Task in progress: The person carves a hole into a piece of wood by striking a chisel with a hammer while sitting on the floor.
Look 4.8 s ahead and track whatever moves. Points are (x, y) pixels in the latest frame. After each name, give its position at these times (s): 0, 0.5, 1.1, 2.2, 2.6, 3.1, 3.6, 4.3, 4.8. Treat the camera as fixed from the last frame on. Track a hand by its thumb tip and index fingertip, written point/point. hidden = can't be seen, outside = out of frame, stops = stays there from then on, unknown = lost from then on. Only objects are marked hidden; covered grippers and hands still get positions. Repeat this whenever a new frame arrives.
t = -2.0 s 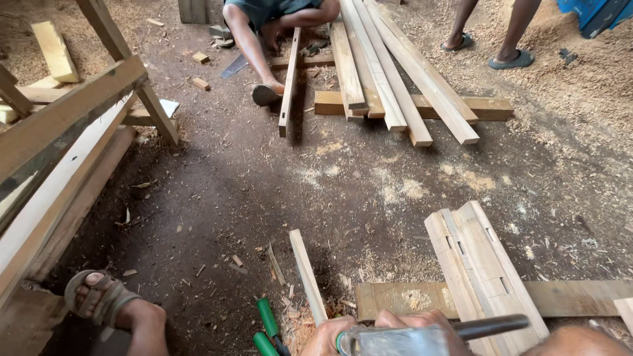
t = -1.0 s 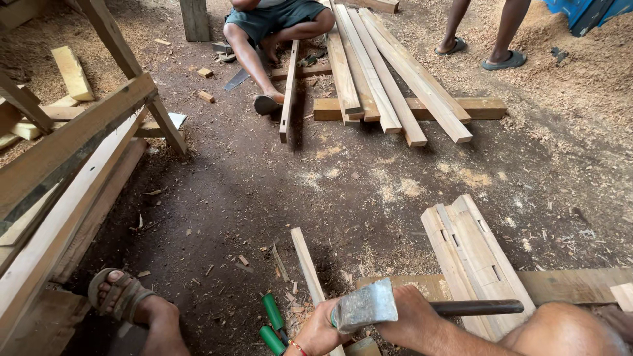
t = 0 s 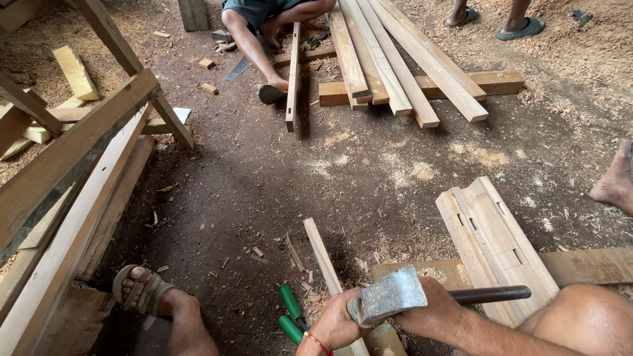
adze-shaped steel hammer with dark handle: (398, 296) (400, 296) (401, 297) (402, 296) (401, 295) (399, 259) (439, 255) (388, 277) (378, 279)
green-handled chisel: (353, 310) (354, 311) (353, 311) (354, 310) (353, 310) (354, 289) (350, 286) (339, 291) (341, 293)
left hand: (377, 328)/(373, 307) (374, 332)/(374, 307) (373, 333)/(373, 308) (370, 335)/(375, 305) (368, 335)/(374, 306) (365, 305)/(370, 290) (357, 306)/(359, 293) (357, 305)/(359, 287) (357, 308)/(361, 285)
right hand: (397, 309)/(389, 302) (398, 313)/(390, 306) (396, 313)/(389, 307) (395, 313)/(386, 304) (394, 313)/(385, 304) (387, 289)/(381, 275) (379, 272)/(386, 246) (374, 287)/(373, 282) (376, 288)/(366, 274)

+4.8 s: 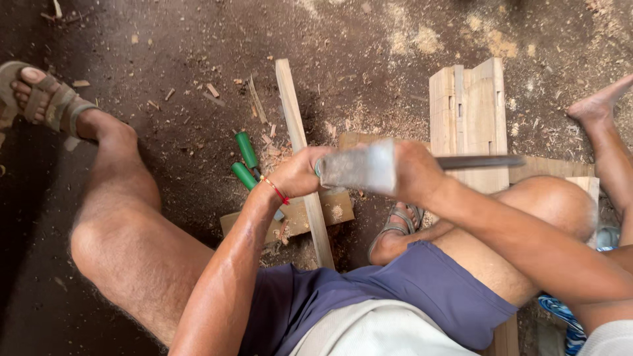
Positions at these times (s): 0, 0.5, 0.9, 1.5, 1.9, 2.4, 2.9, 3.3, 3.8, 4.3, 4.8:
adze-shaped steel hammer with dark handle: (374, 166) (374, 163) (416, 194) (383, 175) (440, 160) (455, 113) (456, 109) (460, 107) (458, 109) (477, 112) (465, 129)
green-handled chisel: (319, 168) (321, 165) (327, 168) (319, 172) (329, 203) (305, 116) (374, 145) (374, 146) (374, 148) (379, 142) (374, 143)
left hand: (334, 187)/(344, 165) (329, 184)/(341, 168) (333, 187)/(337, 174) (332, 191)/(343, 170) (342, 222)/(339, 201) (340, 131)/(325, 114) (369, 164)/(391, 142) (371, 165)/(386, 145) (370, 165)/(386, 144) (372, 160)/(391, 127) (369, 162)/(393, 134)
right hand: (368, 175)/(362, 157) (368, 164)/(363, 157) (371, 178)/(371, 169) (364, 169)/(370, 162) (382, 149)/(393, 146) (404, 110)/(412, 107) (401, 108)/(407, 106) (405, 110)/(414, 104) (401, 112)/(410, 105) (416, 121)/(424, 114) (419, 146)/(426, 130)

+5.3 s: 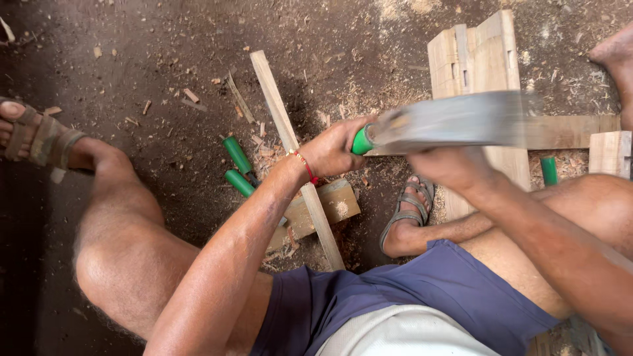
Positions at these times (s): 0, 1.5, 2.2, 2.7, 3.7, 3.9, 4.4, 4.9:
adze-shaped steel hammer with dark handle: (445, 124) (434, 164) (361, 179) (370, 157) (465, 70) (461, 65) (462, 62) (461, 57)
green-handled chisel: (360, 142) (327, 171) (313, 193) (311, 167) (322, 194) (311, 163) (261, 123) (249, 183)
left hand: (362, 165)/(381, 138) (329, 192)/(345, 168) (331, 208)/(337, 182) (328, 187)/(340, 160) (346, 186)/(332, 184) (340, 161)/(324, 163) (298, 101)/(277, 109) (257, 186)/(228, 175)
right hand: (407, 145)/(407, 133) (393, 166)/(391, 151) (360, 189)/(350, 182) (366, 163)/(356, 159) (408, 76)/(416, 86) (406, 74)/(415, 81) (401, 78)/(412, 81) (400, 73)/(412, 72)

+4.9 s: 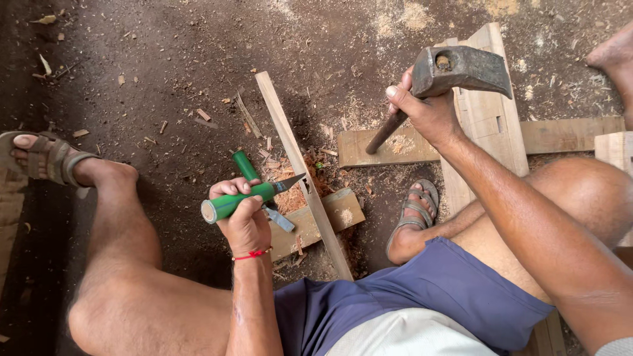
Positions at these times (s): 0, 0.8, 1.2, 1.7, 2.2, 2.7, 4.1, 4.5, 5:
adze-shaped steel hammer with dark handle: (447, 74) (446, 74) (445, 75) (411, 96) (266, 196) (277, 173) (376, 100) (368, 105) (308, 154)
green-handled chisel: (251, 198) (257, 202) (256, 201) (260, 200) (252, 196) hidden (255, 204) (257, 203) (266, 200)
left hand: (258, 201)/(231, 190) (260, 210)/(238, 198) (258, 209)/(235, 199) (270, 204)/(249, 196) (291, 200)/(265, 183) (293, 195)/(260, 174) (264, 212)/(242, 203) (269, 209)/(249, 203) (286, 199)/(250, 179)
right hand: (391, 91)/(402, 89) (390, 91)/(402, 87) (389, 93)/(400, 90) (350, 126)/(360, 108) (281, 198)/(268, 184) (318, 183)/(282, 151) (353, 147)/(367, 145) (344, 154)/(354, 142) (304, 173)/(292, 169)

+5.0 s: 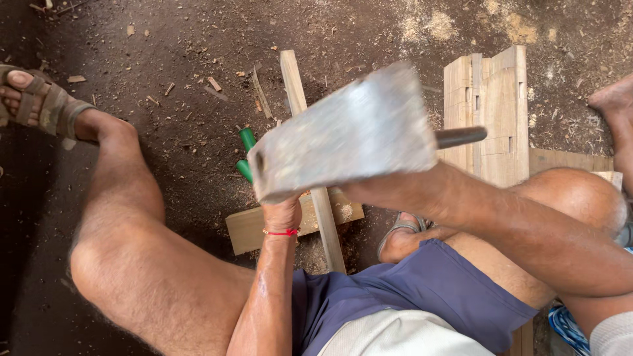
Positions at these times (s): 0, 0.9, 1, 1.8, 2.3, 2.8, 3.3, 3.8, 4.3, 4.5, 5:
adze-shaped steel hammer with dark handle: (351, 136) (380, 177) (381, 185) (398, 177) (399, 182) (421, 148) (443, 120) (450, 108) (469, 111) (477, 109) (457, 92)
green-handled chisel: (285, 179) (298, 178) (300, 178) (307, 180) (307, 176) (309, 176) (315, 189) (347, 208) (347, 208) hidden hidden
left hand: (305, 181)/(271, 156) (319, 169)/(313, 158) (318, 169)/(315, 164) (318, 170)/(314, 150) (316, 182)/(315, 165) (318, 177)/(316, 166) (324, 179)/(315, 169) (328, 171)/(311, 139) (350, 135)/(334, 52) (359, 203)/(356, 153) (391, 178)/(387, 144)
right hand: (343, 155)/(333, 149) (365, 186)/(361, 172) (363, 184)/(357, 175) (365, 179)/(355, 175) (362, 184)/(357, 177) (364, 144)/(373, 146) (395, 119)/(396, 109) (401, 104)/(399, 109) (416, 104)/(414, 110) (419, 105)/(418, 105) (405, 93)/(407, 95)

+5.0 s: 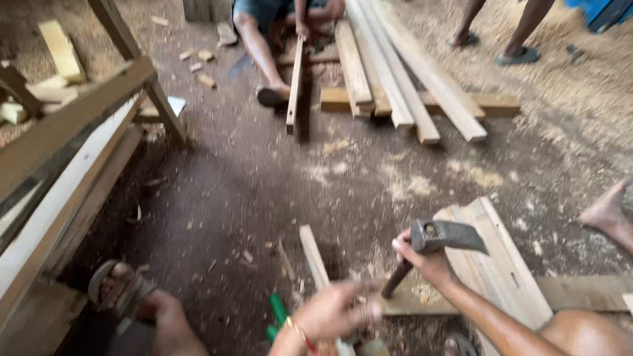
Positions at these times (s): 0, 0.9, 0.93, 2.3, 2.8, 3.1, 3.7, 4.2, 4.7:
adze-shaped steel hammer with dark handle: (435, 238) (432, 238) (433, 238) (439, 234) (441, 234) (441, 233) (440, 235) (448, 251) (444, 247)
left hand: (386, 311)/(385, 285) (359, 312)/(352, 288) (359, 311)/(352, 288) (355, 321)/(349, 319) (355, 325)/(356, 315) (358, 332)/(356, 316) (358, 332)/(358, 316) (363, 337)/(361, 315) (359, 331)/(357, 316)
right hand: (396, 244)/(399, 245) (395, 245)/(398, 248) (396, 246)/(399, 248) (401, 241)/(401, 241) (401, 241)/(401, 242) (401, 241)/(401, 242) (401, 241)/(402, 242) (408, 254)/(407, 247) (404, 249)/(405, 252)

